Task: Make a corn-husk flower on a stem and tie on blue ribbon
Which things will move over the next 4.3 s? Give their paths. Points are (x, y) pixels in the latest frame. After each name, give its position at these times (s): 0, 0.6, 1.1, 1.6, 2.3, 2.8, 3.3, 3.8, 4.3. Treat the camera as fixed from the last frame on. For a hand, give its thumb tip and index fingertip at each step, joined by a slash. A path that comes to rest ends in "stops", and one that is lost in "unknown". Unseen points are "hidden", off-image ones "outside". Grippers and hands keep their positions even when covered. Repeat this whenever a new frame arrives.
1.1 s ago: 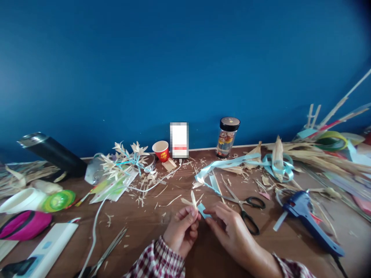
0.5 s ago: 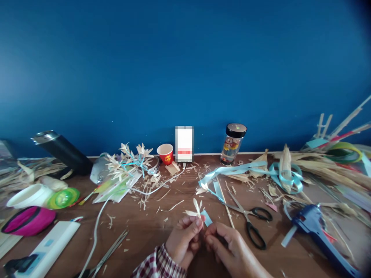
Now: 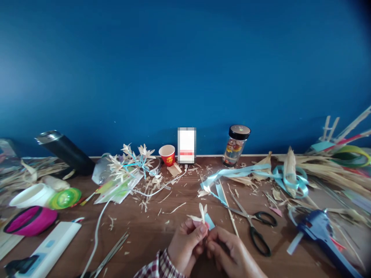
small corn-husk flower: (201, 216) (199, 218) (197, 215) (208, 219) (209, 221) (208, 221) (207, 219) (206, 218) (212, 221)
short light-blue ribbon strip: (209, 222) (209, 224) (215, 238) (212, 227) (214, 228) (213, 227) (213, 226) (212, 223) (209, 220)
left hand: (206, 226)/(206, 230) (206, 226)/(206, 235) (203, 221)/(204, 228) (211, 231)/(205, 231) (214, 233)/(210, 234) (213, 235)/(209, 234) (212, 232)/(206, 234) (210, 230)/(205, 230) (214, 235)/(209, 235)
right hand: (207, 240)/(210, 252) (207, 241)/(208, 254) (216, 230)/(215, 228) (216, 233)/(214, 234) (216, 233)/(216, 241) (216, 236)/(219, 243) (223, 230)/(222, 246) (219, 225)/(216, 241) (216, 235)/(217, 242)

